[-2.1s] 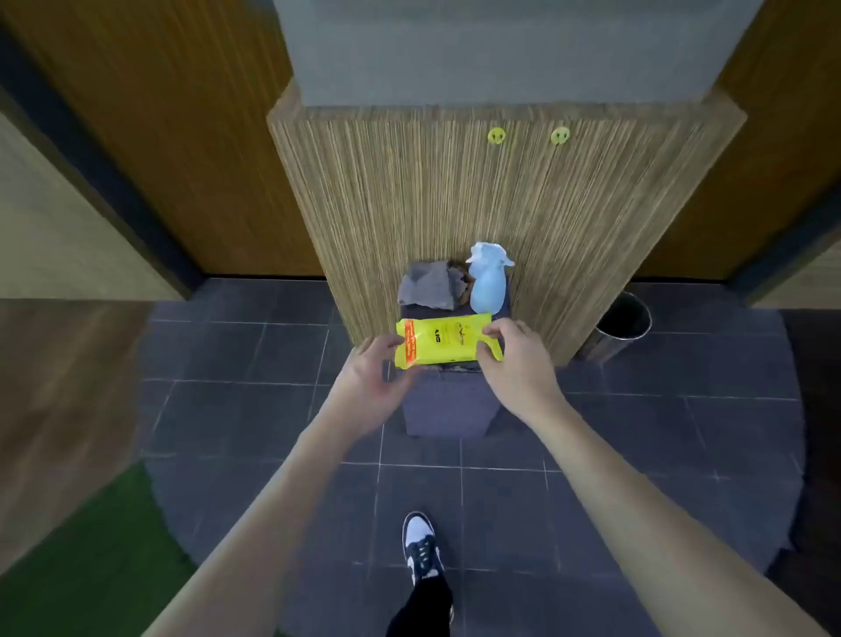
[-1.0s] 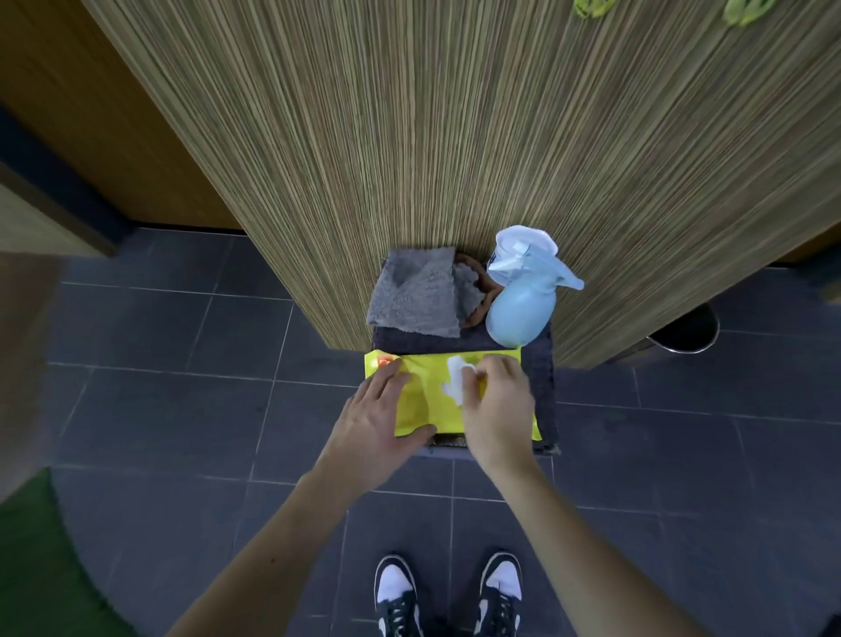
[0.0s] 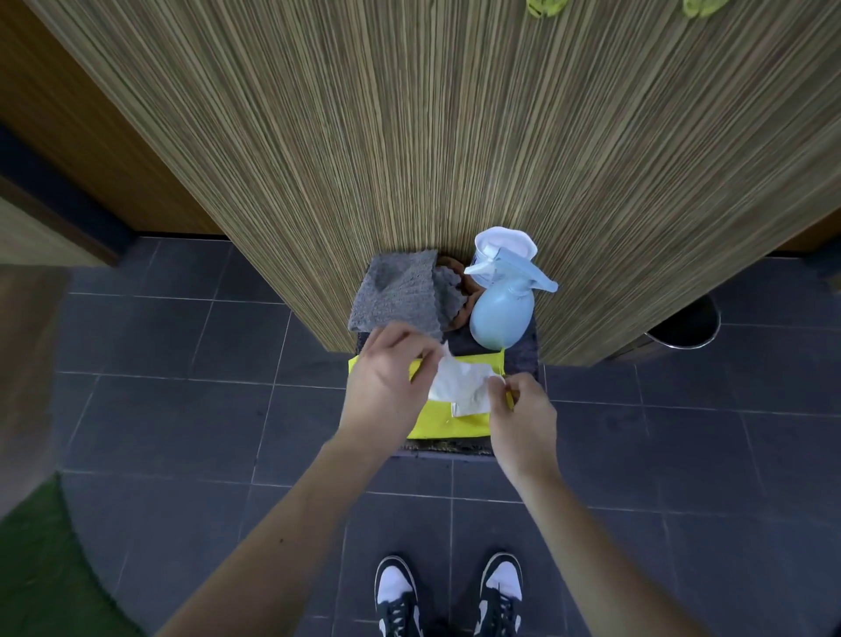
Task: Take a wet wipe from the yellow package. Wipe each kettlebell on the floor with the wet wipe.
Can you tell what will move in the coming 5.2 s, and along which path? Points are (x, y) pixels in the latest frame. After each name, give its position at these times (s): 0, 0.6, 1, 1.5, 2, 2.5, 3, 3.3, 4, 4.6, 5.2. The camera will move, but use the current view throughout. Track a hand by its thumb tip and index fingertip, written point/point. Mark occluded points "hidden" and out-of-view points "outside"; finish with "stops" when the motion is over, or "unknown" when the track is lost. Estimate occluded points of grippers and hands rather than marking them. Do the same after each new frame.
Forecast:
yellow wet wipe package: (436, 398) (447, 400) (454, 392) (454, 392) hidden hidden hidden hidden hidden hidden hidden
white wet wipe: (453, 377) (430, 342) (474, 349) hidden hidden hidden hidden hidden hidden outside outside
left hand: (433, 354)/(434, 358) (410, 325)/(409, 328) (451, 331)/(445, 335) unknown
right hand: (498, 377)/(496, 394) (378, 440)/(399, 387) (446, 439)/(468, 386) outside unknown

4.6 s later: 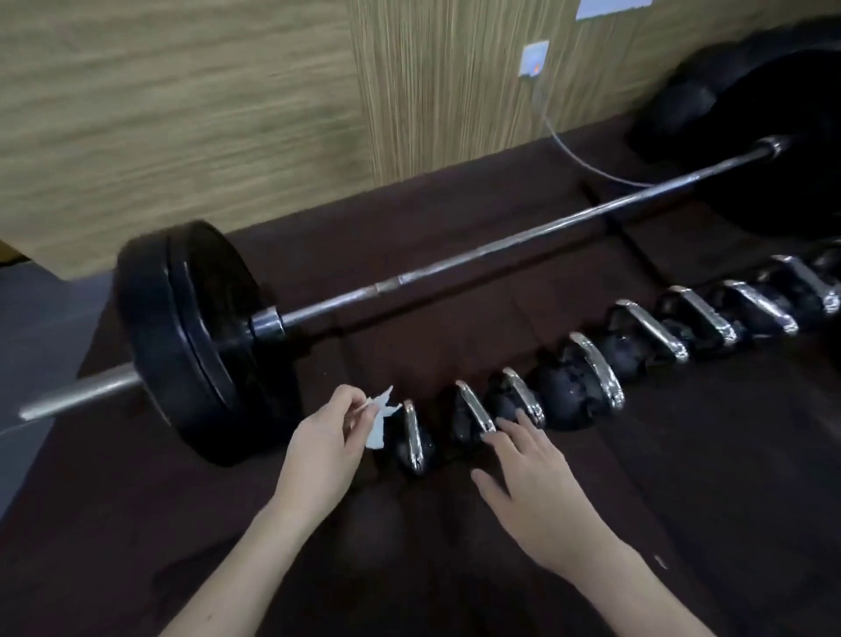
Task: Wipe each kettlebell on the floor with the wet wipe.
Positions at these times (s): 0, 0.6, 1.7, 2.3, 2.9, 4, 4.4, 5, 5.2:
white wet wipe: (378, 416) (415, 414) (423, 416) (419, 407) (418, 401) (418, 405) (432, 456) (434, 448) (425, 415)
left hand: (375, 405)/(368, 419) (413, 425)/(416, 396) (424, 423)/(426, 396) (418, 406)/(429, 393) (418, 398)/(409, 377) (421, 404)/(407, 382) (435, 463)/(416, 429) (435, 454)/(435, 421) (426, 416)/(417, 387)
right hand: (476, 468)/(481, 428) (425, 470)/(423, 416) (430, 461)/(425, 416) stops

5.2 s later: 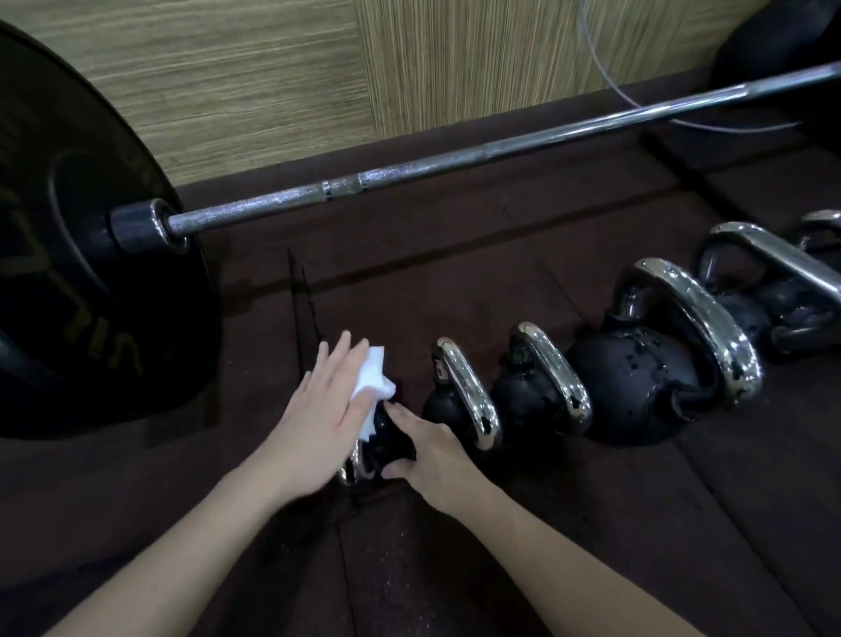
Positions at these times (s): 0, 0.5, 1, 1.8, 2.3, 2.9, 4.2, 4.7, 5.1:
white wet wipe: (372, 386) (365, 448) (388, 334) (502, 409) (511, 427) (485, 372) (460, 339) (459, 337) (476, 370)
left hand: (370, 386)/(364, 339) (364, 459)/(342, 391) (376, 329)/(377, 299) (493, 430)/(504, 378) (509, 445)/(509, 397) (472, 381)/(486, 352) (465, 334)/(471, 329) (463, 328)/(484, 324) (489, 376)/(478, 341)
right hand: (384, 472)/(388, 400) (388, 472)/(389, 401) (449, 490)/(463, 465) (474, 462)/(475, 424) (487, 445)/(483, 432) (476, 455)/(473, 405) (478, 456)/(484, 394) (475, 451)/(481, 393) (478, 450)/(475, 410)

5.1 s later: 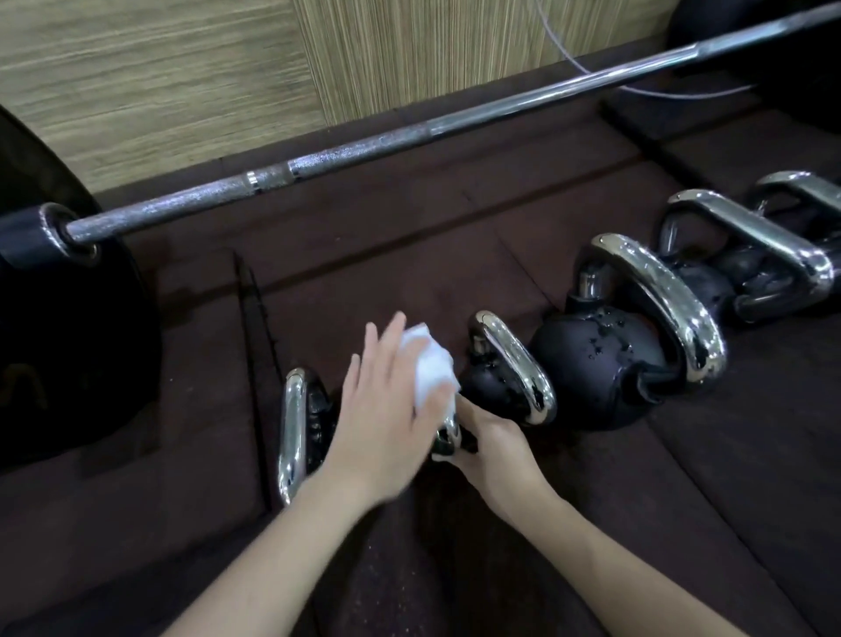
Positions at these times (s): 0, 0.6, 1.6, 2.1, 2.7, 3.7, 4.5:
white wet wipe: (430, 369) (434, 364) (448, 411) (438, 371) (452, 284) (540, 393) (516, 343)
left hand: (443, 375)/(431, 337) (441, 378)/(412, 328) (448, 446)/(411, 377) (438, 390)/(416, 335) (429, 266)/(446, 288) (526, 417)/(528, 399) (526, 349)/(507, 339)
right hand: (444, 451)/(438, 409) (433, 450)/(434, 408) (445, 428)/(430, 417) (447, 452)/(438, 399) (506, 466)/(506, 438) (522, 433)/(523, 394) (503, 437)/(522, 372)

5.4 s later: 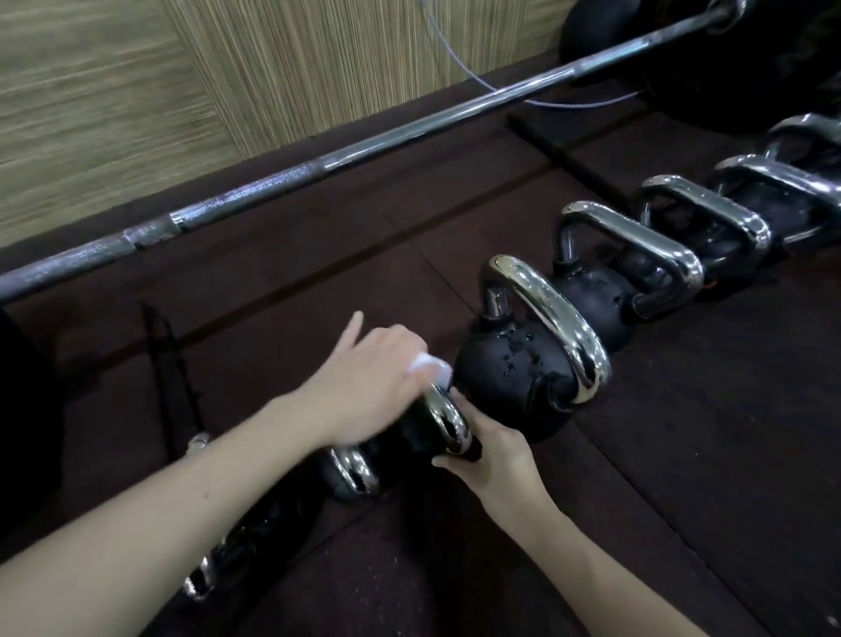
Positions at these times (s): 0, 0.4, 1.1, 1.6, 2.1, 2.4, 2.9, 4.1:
white wet wipe: (432, 369) (473, 445) (424, 351) (424, 353) (444, 384) (469, 435) (439, 382) (416, 321)
left hand: (431, 367)/(442, 376) (457, 440)/(453, 416) (411, 359)/(406, 385) (402, 351)/(409, 371) (430, 370)/(418, 387) (443, 428)/(442, 416) (432, 383)/(426, 374) (396, 316)/(402, 322)
right hand: (433, 461)/(446, 391) (451, 437)/(447, 428) (424, 453)/(445, 388) (435, 461)/(450, 389) (436, 462)/(449, 399) (456, 449)/(448, 426) (440, 459)/(452, 403) (530, 552)/(538, 464)

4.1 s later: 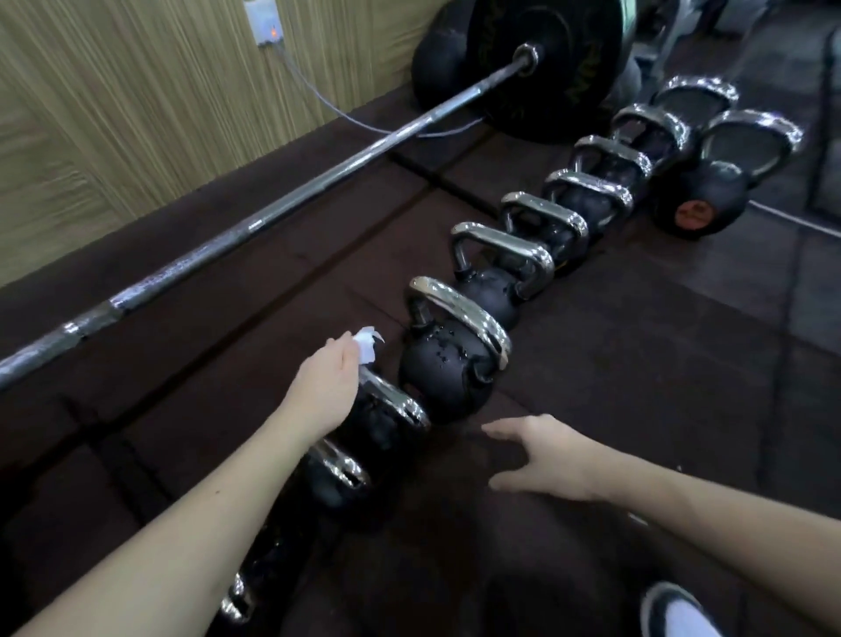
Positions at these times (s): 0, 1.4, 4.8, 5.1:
white wet wipe: (365, 344) (480, 323) (498, 341) (435, 276)
left hand: (350, 344)/(353, 348) (482, 320)/(473, 312) (493, 352)/(489, 326) (435, 281)/(437, 264)
right hand: (490, 485)/(481, 426) (481, 402)/(467, 318) (474, 382)/(462, 329) (480, 401)/(466, 317)

